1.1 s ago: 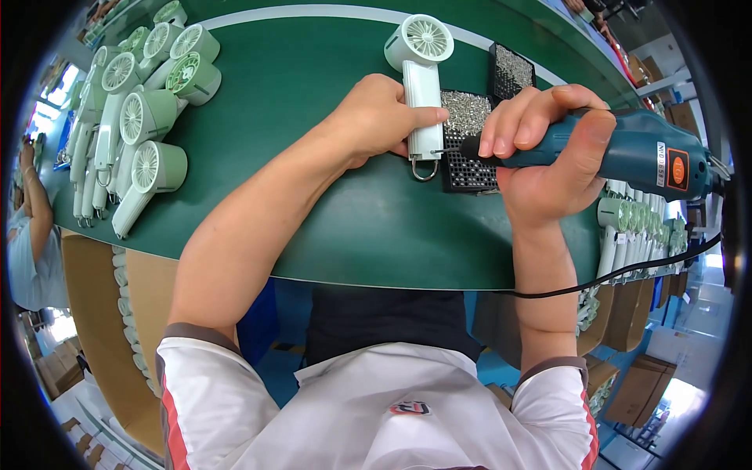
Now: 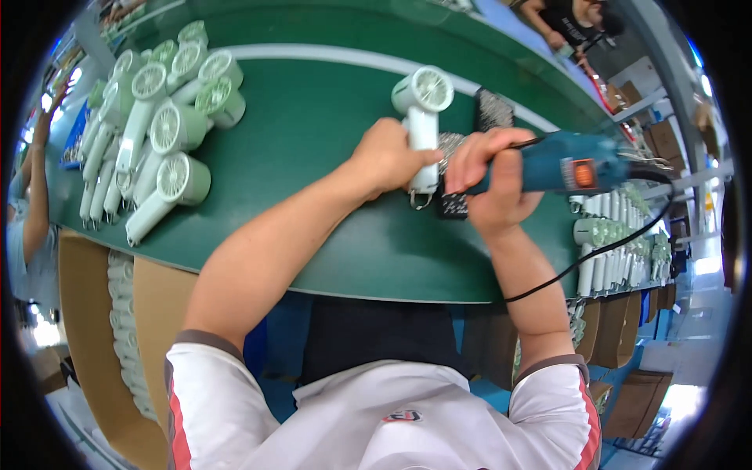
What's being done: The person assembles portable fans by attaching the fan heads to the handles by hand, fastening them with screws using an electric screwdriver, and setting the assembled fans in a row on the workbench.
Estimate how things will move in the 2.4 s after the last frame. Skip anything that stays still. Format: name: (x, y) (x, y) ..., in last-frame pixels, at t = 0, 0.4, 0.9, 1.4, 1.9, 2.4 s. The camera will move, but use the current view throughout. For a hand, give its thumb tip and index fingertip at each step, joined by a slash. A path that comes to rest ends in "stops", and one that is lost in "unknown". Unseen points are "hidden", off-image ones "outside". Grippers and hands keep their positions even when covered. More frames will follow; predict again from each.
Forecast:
pale green portable fan: (423, 127) (432, 111) (432, 102) (412, 107) (368, 207) (419, 240)
teal electric screwdriver: (546, 164) (596, 218) (524, 189) (529, 197) stops
left hand: (437, 156)/(418, 159) (444, 150)/(417, 143) (434, 144)/(410, 132) (414, 143)/(383, 125) (370, 251)/(333, 228) (390, 271)/(374, 223)
right hand: (505, 151)/(484, 144) (584, 210)/(588, 166) (533, 182)/(522, 159) (541, 173)/(532, 142) (418, 203)/(382, 155) (458, 210)/(396, 178)

